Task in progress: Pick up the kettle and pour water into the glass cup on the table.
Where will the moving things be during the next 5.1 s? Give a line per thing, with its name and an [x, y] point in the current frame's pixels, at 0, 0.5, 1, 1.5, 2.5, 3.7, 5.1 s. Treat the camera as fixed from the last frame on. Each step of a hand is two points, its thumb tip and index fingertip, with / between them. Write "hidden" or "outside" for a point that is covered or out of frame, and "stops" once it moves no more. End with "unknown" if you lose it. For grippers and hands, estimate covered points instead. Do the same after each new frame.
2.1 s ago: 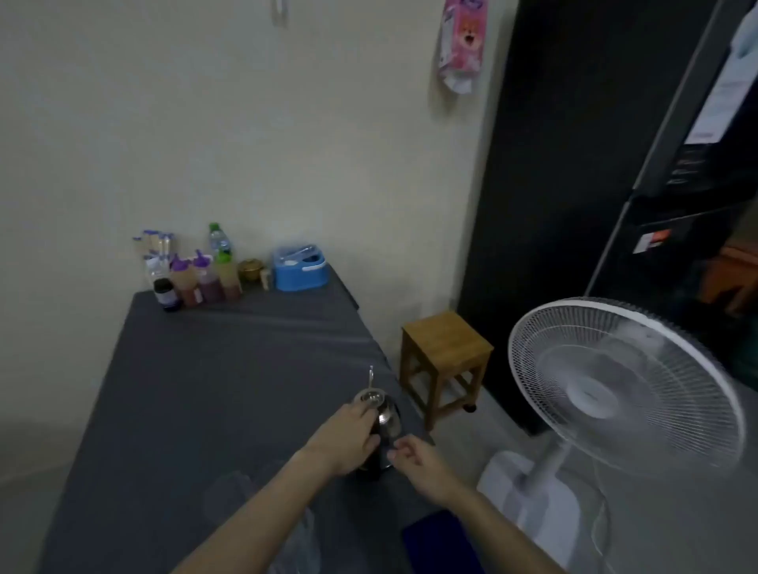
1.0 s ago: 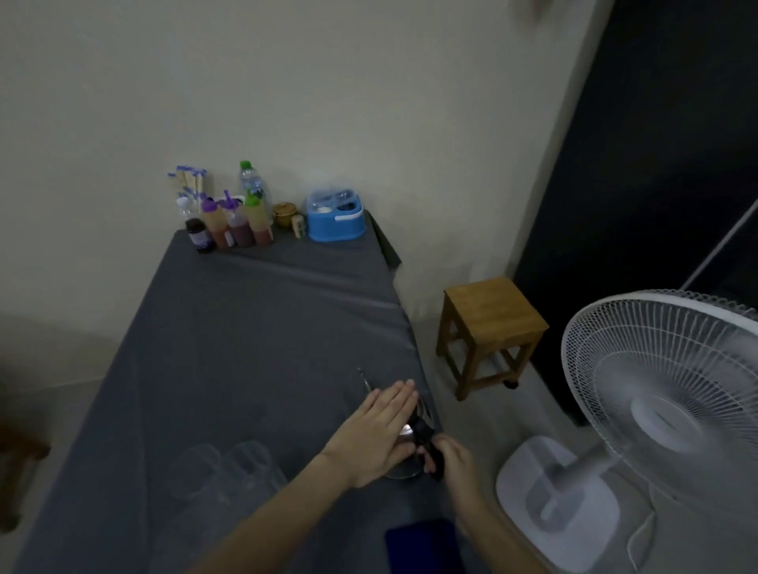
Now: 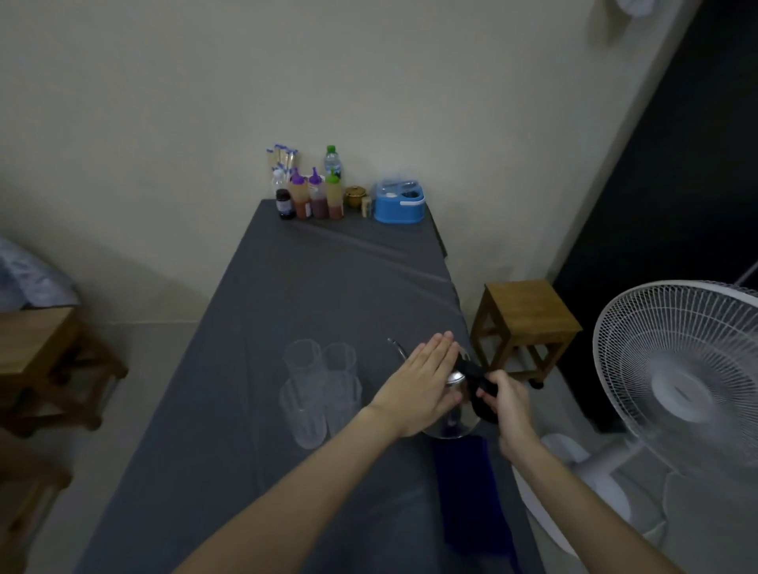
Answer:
stainless steel kettle with black handle: [452, 400] [430, 436] [422, 423] [425, 412] [433, 406] [438, 402] [410, 396]
left hand: [460, 388]/[453, 341] [426, 425]/[414, 368] [412, 415]/[395, 356] [410, 399]/[386, 347] [411, 391]/[386, 345] [413, 388]/[388, 342] [391, 377]/[376, 329]
right hand: [488, 378]/[478, 385] [460, 390]/[448, 393] [445, 373]/[432, 383] [433, 351]/[429, 377] [432, 342]/[430, 370] [437, 339]/[436, 366] [427, 338]/[416, 352]

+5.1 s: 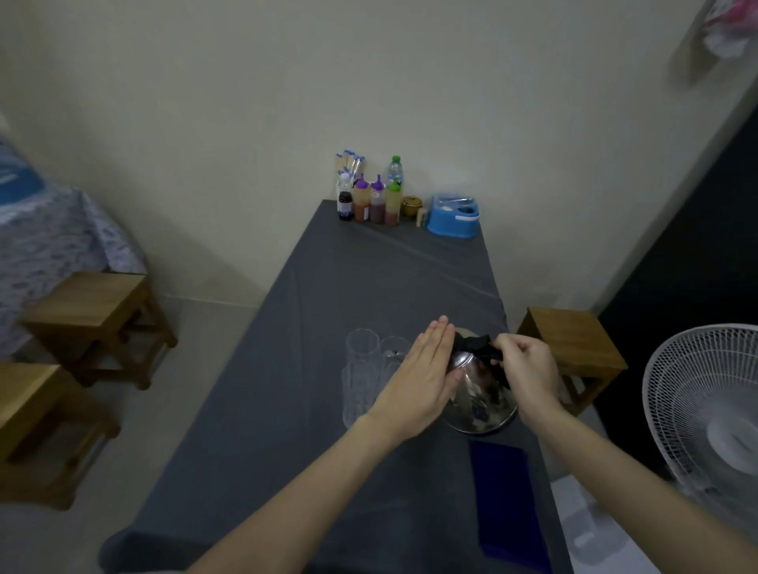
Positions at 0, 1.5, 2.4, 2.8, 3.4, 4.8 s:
stainless steel kettle with black handle: [476, 387] [451, 353] [452, 350] [454, 348] [468, 370] [480, 339]
left hand: [461, 366]/[450, 322] [425, 351]/[404, 312] [423, 348]/[405, 311] [425, 344]/[406, 307] [444, 351]/[432, 314] [453, 324]/[441, 293]
right hand: [495, 338]/[483, 348] [447, 305]/[451, 330] [448, 300]/[452, 326] [449, 296]/[458, 324] [476, 321]/[470, 338] [483, 294]/[487, 316]

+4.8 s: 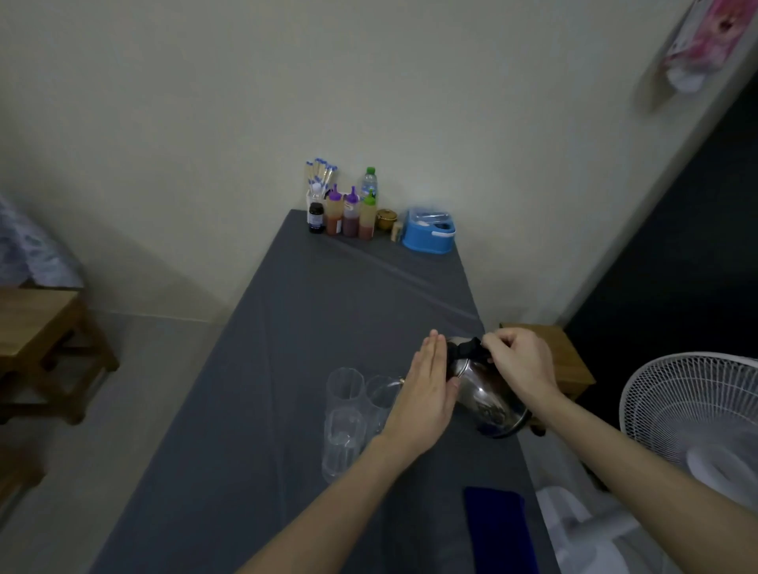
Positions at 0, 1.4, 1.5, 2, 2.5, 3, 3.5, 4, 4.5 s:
stainless steel kettle with black handle: [486, 389] [462, 380] [460, 381] [467, 393] [470, 410] [437, 375] [422, 362] [413, 356] [409, 354]
left hand: [459, 376]/[440, 334] [429, 371]/[409, 331] [428, 373]/[408, 332] [438, 378]/[421, 334] [449, 381]/[445, 335] [404, 360]/[389, 321] [388, 358]/[362, 320] [380, 356]/[352, 321] [377, 354]/[346, 322]
right hand: [485, 336]/[489, 360] [450, 323]/[468, 350] [448, 324]/[466, 352] [469, 336]/[472, 360] [492, 353]/[480, 369] [433, 318]/[441, 345] [404, 307]/[418, 332] [391, 303]/[405, 325] [384, 304]/[397, 325]

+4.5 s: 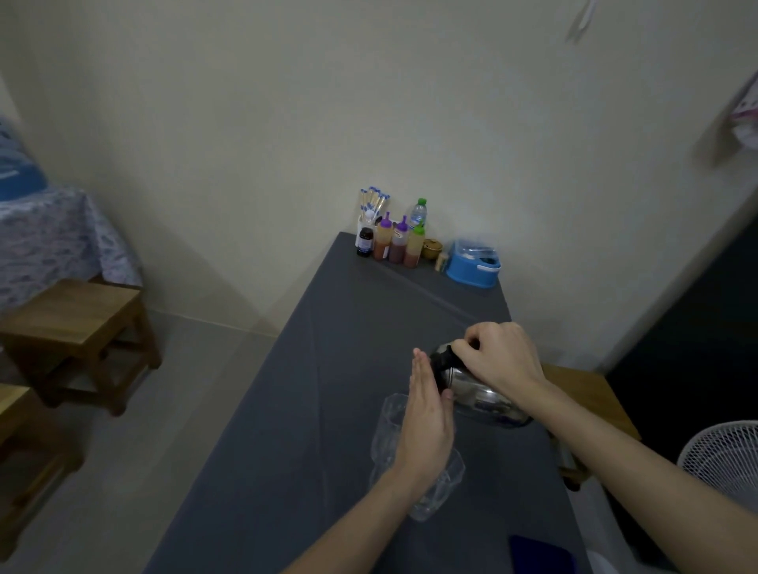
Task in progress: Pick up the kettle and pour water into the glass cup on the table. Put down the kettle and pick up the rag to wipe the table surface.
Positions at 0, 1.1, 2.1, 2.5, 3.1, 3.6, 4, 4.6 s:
stainless steel kettle with black handle: [483, 389] [481, 387] [519, 416] [520, 459] [526, 455] [518, 451] stops
dark purple rag: [541, 556] [541, 556] [541, 556] [541, 556] [541, 556] outside outside outside
left hand: [449, 386]/[420, 350] [447, 389]/[412, 355] [500, 394]/[487, 354] [529, 431]/[531, 395] [540, 456]/[545, 415] [532, 563]/[518, 514] outside [241, 556]/[223, 519]
right hand: [459, 337]/[472, 359] [452, 341]/[467, 363] [532, 370]/[538, 395] [563, 438]/[560, 438] [562, 461]/[561, 466] outside/[546, 562] outside outside

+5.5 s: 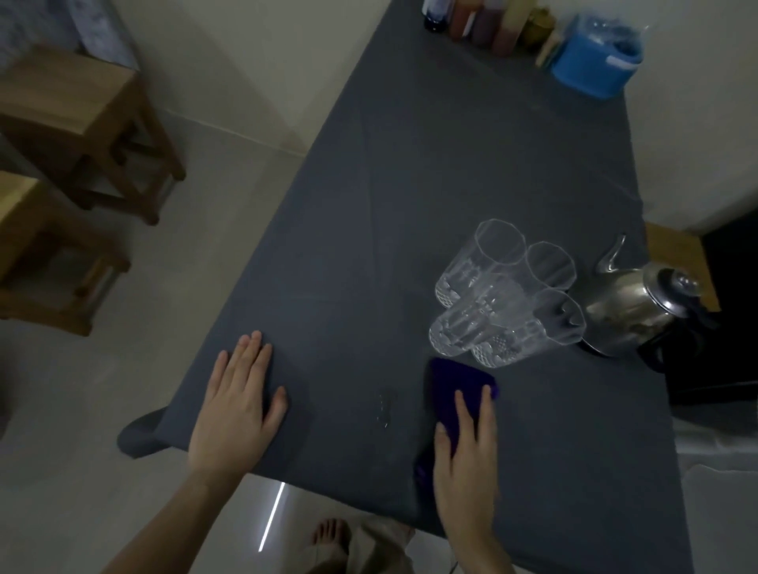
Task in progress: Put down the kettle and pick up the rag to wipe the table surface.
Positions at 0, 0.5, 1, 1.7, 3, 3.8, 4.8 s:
dark purple rag: [457, 420] [358, 429] [563, 479] [392, 430] [403, 452] [562, 472] [632, 484]
right hand: [441, 423]/[458, 393] [362, 447]/[337, 414] [558, 498]/[545, 456] [337, 458]/[349, 406] [369, 472]/[361, 442] [532, 484]/[529, 444] [602, 469]/[605, 448]

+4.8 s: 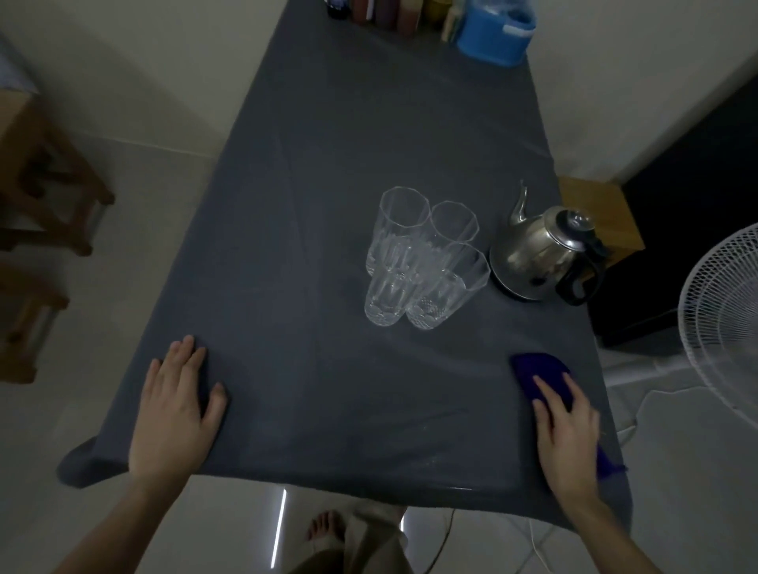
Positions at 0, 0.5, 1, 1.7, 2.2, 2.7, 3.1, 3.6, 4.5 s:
dark purple rag: [557, 406] [312, 433] [577, 417] [339, 450] [544, 423] [330, 428] [563, 454] [428, 440] [485, 448]
left hand: [221, 382]/[200, 351] [221, 379]/[198, 350] [221, 381]/[199, 349] [225, 380]/[202, 348] [224, 381]/[200, 348] [225, 381]/[200, 348] [273, 401]/[256, 371] [359, 403]/[344, 368] [285, 408]/[260, 364]
right hand: [536, 401]/[539, 382] [295, 454]/[275, 434] [561, 409]/[560, 391] [340, 480]/[315, 459] [522, 418]/[526, 399] [315, 464]/[304, 437] [551, 455]/[550, 431] [401, 473]/[401, 442] [469, 464]/[456, 441]

